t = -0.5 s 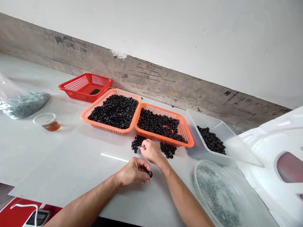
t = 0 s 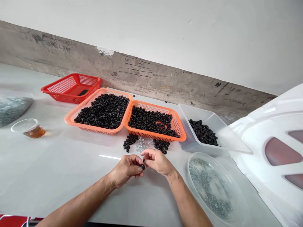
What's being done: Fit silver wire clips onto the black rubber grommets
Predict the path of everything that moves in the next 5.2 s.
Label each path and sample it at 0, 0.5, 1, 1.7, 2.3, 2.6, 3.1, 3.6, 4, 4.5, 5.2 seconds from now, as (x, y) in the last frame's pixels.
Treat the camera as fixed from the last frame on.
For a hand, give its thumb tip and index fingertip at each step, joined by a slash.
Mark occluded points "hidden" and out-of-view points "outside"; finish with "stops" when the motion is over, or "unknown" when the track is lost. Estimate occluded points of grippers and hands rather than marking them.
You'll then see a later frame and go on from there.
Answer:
black rubber grommet: (143, 167) (146, 162) (146, 162) (144, 160) (144, 159) (144, 161) (144, 161) (143, 164) stops
small black grommet cap: (144, 159) (153, 157) (150, 159) (147, 158) (146, 160) (146, 161) hidden hidden hidden hidden hidden
left hand: (145, 169)/(143, 166) (148, 164)/(147, 161) (147, 165)/(147, 161) (144, 163)/(145, 159) (142, 162)/(144, 160) (141, 162)/(146, 161) (141, 162)/(145, 161) (140, 165)/(145, 166) (141, 165)/(146, 166) (143, 165)/(147, 167) unknown
right hand: (145, 163)/(141, 158) (154, 155)/(152, 154) (151, 158)/(146, 157) (150, 159)/(148, 159) (150, 161)/(146, 161) (151, 162)/(147, 165) (151, 162)/(147, 165) (148, 165)/(147, 169) (148, 165)/(146, 167) (147, 166)/(148, 165) (145, 168)/(142, 170)

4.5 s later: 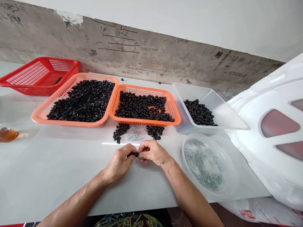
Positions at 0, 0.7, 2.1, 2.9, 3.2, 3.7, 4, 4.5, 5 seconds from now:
black rubber grommet: (136, 154) (135, 156) (140, 150) (136, 150) (134, 150) (134, 147) (133, 148) hidden hidden
right hand: (138, 156)/(139, 154) (134, 160)/(132, 161) (141, 143)/(137, 153) (138, 147)/(133, 149) (136, 147)/(130, 148) (137, 145)/(133, 146) (136, 146)/(133, 148) (187, 123)/(181, 119) (163, 138)/(161, 137)

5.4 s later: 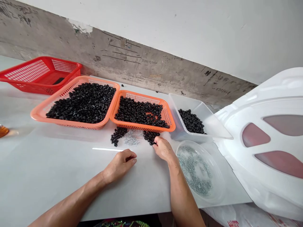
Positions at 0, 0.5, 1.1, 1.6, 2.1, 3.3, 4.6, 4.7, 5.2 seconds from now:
black rubber grommet: (155, 143) hidden hidden hidden (129, 150) (132, 151) (137, 183) (136, 183) (134, 179)
left hand: (135, 160)/(137, 160) (136, 152)/(137, 154) (131, 148)/(130, 147) (131, 146)/(130, 146) (130, 149)/(130, 148) (134, 152)/(133, 149) (136, 182)/(142, 178) (134, 183)/(141, 178) (133, 178)/(139, 173)
right hand: (155, 145)/(155, 144) (135, 155)/(134, 155) (140, 145)/(138, 147) (140, 147)/(139, 150) (149, 142)/(147, 142) (139, 151)/(135, 153) (122, 146)/(120, 147) (118, 145)/(118, 146) (124, 143)/(124, 146)

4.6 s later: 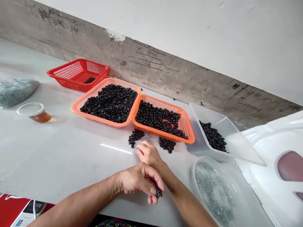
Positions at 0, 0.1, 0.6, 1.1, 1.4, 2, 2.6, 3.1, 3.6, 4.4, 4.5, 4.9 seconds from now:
black rubber grommet: (159, 193) (158, 193) (157, 189) (152, 159) (153, 160) (152, 159) (152, 159) (152, 160) (151, 163) (151, 163) (151, 162) (151, 159)
small black grommet cap: hidden hidden (141, 146) (158, 156) (156, 160) (154, 160) (154, 160) (154, 161) (153, 162) (152, 163) (153, 162) (156, 160)
left hand: (160, 193)/(164, 189) (159, 193)/(163, 189) (157, 187)/(161, 184) (154, 161)/(154, 158) (154, 161)/(155, 158) (153, 161)/(152, 157) (151, 162)/(151, 158) (149, 162)/(153, 160) (149, 165)/(153, 164) (150, 165)/(153, 164) (152, 164)/(153, 163) (153, 160)/(152, 157)
right hand: (139, 150)/(137, 151) (135, 149)/(135, 150) (142, 148)/(142, 151) (160, 154)/(157, 153) (158, 159)/(156, 157) (157, 161)/(152, 158) (159, 162)/(153, 160) (159, 164)/(155, 166) (156, 164)/(153, 166) (154, 164)/(153, 166) (155, 163)/(153, 164) (159, 161)/(156, 161)

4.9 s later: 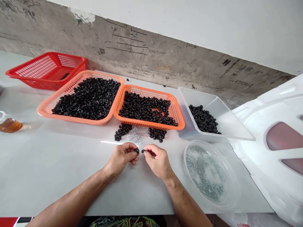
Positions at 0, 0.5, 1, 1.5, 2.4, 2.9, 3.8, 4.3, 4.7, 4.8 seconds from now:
black rubber grommet: (137, 151) (138, 152) (138, 156) (137, 157) (138, 162) hidden hidden hidden hidden hidden
left hand: (139, 152)/(138, 150) (137, 155)/(138, 154) (135, 158)/(140, 160) (134, 160)/(139, 161) (145, 163)/(151, 154) (139, 158)/(138, 145) (117, 133)/(118, 127) (117, 130)/(118, 128) (116, 128)/(119, 125) unknown
right hand: (146, 152)/(143, 152) (145, 155)/(139, 157) (143, 155)/(140, 157) (141, 158)/(139, 161) (140, 166)/(135, 161) (141, 162)/(137, 155) (163, 189)/(157, 179) (162, 188)/(156, 179) (164, 191)/(156, 183) (164, 191)/(156, 183)

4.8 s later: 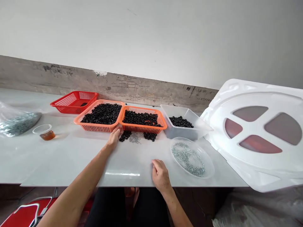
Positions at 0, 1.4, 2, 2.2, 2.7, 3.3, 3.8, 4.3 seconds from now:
right hand: (156, 166)/(150, 161) (155, 165)/(151, 161) (158, 147)/(155, 145) (156, 142)/(155, 141) (152, 141)/(152, 142) (135, 135)/(133, 135) (133, 145)/(133, 135) (134, 144)/(133, 136)

